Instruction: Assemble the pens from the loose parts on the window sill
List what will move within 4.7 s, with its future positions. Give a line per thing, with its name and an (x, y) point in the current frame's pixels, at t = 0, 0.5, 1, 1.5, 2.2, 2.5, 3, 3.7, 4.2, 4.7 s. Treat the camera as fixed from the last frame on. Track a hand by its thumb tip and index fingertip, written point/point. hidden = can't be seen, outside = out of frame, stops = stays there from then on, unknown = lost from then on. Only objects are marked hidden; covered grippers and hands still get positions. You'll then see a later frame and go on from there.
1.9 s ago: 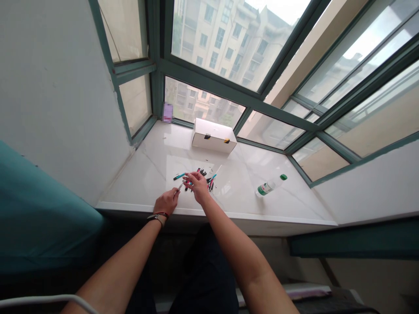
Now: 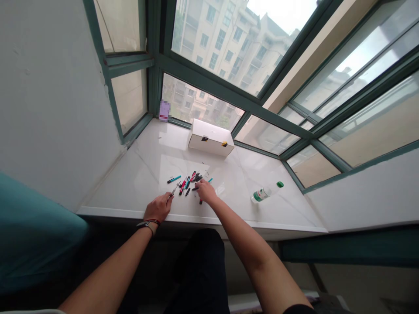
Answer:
black pen grip: hidden (194, 181) (184, 178) (181, 182) (178, 187) hidden hidden hidden hidden hidden
right hand: (199, 190)/(196, 188) (194, 182)/(193, 178) (188, 178)/(186, 175) (183, 182)/(182, 179) (180, 189)/(178, 186) (178, 188)/(181, 188) stops

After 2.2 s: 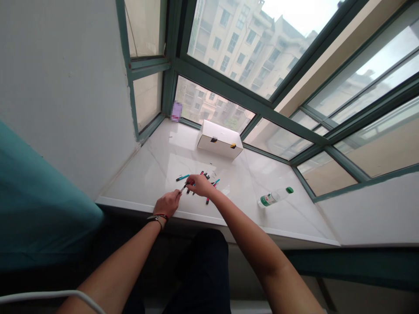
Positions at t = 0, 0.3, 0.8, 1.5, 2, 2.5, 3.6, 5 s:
clear pen barrel with black trim: (182, 189) (182, 190) (183, 189) (183, 191) (183, 190) (183, 191) (182, 190) (170, 185)
black pen grip: (187, 185) hidden hidden hidden hidden hidden (187, 186) (167, 178)
right hand: (188, 187)/(187, 184) (187, 185)/(190, 186) (186, 184)/(190, 184) (187, 186)/(191, 186) (187, 188)/(190, 186) (188, 186)/(192, 186) (196, 184)/(197, 182) (226, 200)/(224, 200)

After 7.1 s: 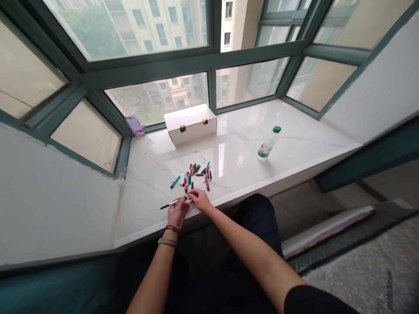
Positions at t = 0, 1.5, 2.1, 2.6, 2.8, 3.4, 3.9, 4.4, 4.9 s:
clear pen barrel with black trim: (173, 203) (173, 203) (172, 204) (172, 202) (172, 203) (172, 202) (172, 202) (170, 195) (175, 194)
black pen grip: (165, 207) (165, 207) (163, 206) (163, 204) (163, 206) (163, 205) (163, 205) (168, 187) (176, 186)
left hand: (184, 199)/(182, 198) (184, 199)/(183, 199) (185, 198)/(183, 199) (184, 199)/(183, 199) (184, 199)/(184, 198) (184, 198)/(183, 198) (183, 199)/(182, 199) (177, 200)/(177, 199) (175, 202)/(177, 201)
right hand: (188, 194)/(187, 194) (187, 194)/(188, 200) (185, 195)/(188, 200) (184, 196)/(187, 202) (184, 195)/(186, 204) (186, 196)/(188, 202) (185, 198)/(188, 204) (188, 197)/(190, 200) (188, 198)/(188, 200)

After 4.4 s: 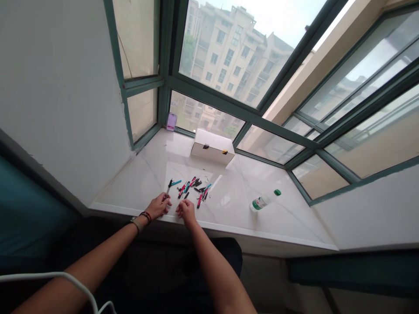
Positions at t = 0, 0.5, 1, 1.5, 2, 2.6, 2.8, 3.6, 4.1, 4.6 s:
clear pen barrel with black trim: (168, 190) (171, 192) (171, 194) (171, 195) (172, 195) (172, 196) (172, 195) (173, 198) (175, 201) (176, 201)
black pen grip: (170, 183) (176, 187) (176, 190) hidden hidden hidden hidden hidden (182, 200) (182, 200)
right hand: (180, 202)/(180, 206) (179, 203)/(178, 205) (185, 187)/(185, 186) (186, 184)/(185, 185) (185, 183)/(184, 184) (181, 188)/(182, 188) (182, 188)/(182, 189) (183, 188)/(185, 194) unknown

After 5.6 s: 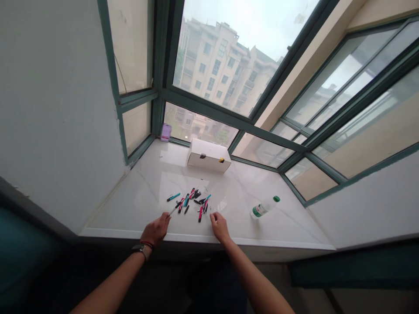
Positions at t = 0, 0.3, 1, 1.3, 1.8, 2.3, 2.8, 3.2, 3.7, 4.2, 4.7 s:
clear pen barrel with black trim: (174, 210) (156, 199) (144, 197) (145, 199) (147, 198) (145, 202) stops
teal pen barrel: (174, 197) (174, 197) (174, 197) (174, 197) (174, 197) (175, 195) (176, 194) (175, 196) (167, 198) (161, 205) (164, 206)
black pen grip: (177, 205) (155, 193) (148, 190) (148, 192) stops
left hand: (169, 218)/(169, 216) (160, 207)/(162, 209) (146, 203)/(141, 205) (149, 204)/(140, 211) (156, 202)/(150, 203) (173, 198)/(168, 196) (176, 197)/(174, 195) (175, 197)/(172, 197) (167, 201)/(166, 199) (168, 206)/(164, 204) (168, 208)/(166, 205)
right hand: (212, 213)/(211, 217) (226, 220)/(228, 216) (228, 221)/(228, 219) (228, 222)/(228, 219) (227, 222)/(228, 218) (227, 223)/(228, 218) (227, 223)/(228, 217) (227, 223)/(228, 217) (227, 223)/(228, 217) (227, 223)/(228, 218) (186, 208)/(184, 207)

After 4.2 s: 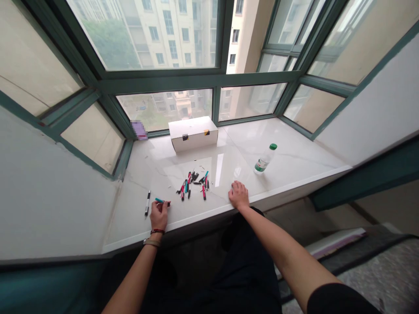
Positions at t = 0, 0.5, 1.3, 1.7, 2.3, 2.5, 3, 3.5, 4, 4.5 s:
right hand: (232, 190)/(232, 185) (186, 194)/(185, 194) (184, 196)/(183, 194) (167, 191)/(165, 191) (164, 190)/(164, 186) (169, 185)/(169, 183) (170, 187)/(171, 187) (165, 193)/(163, 194) (165, 195)/(162, 197) (170, 190)/(170, 190)

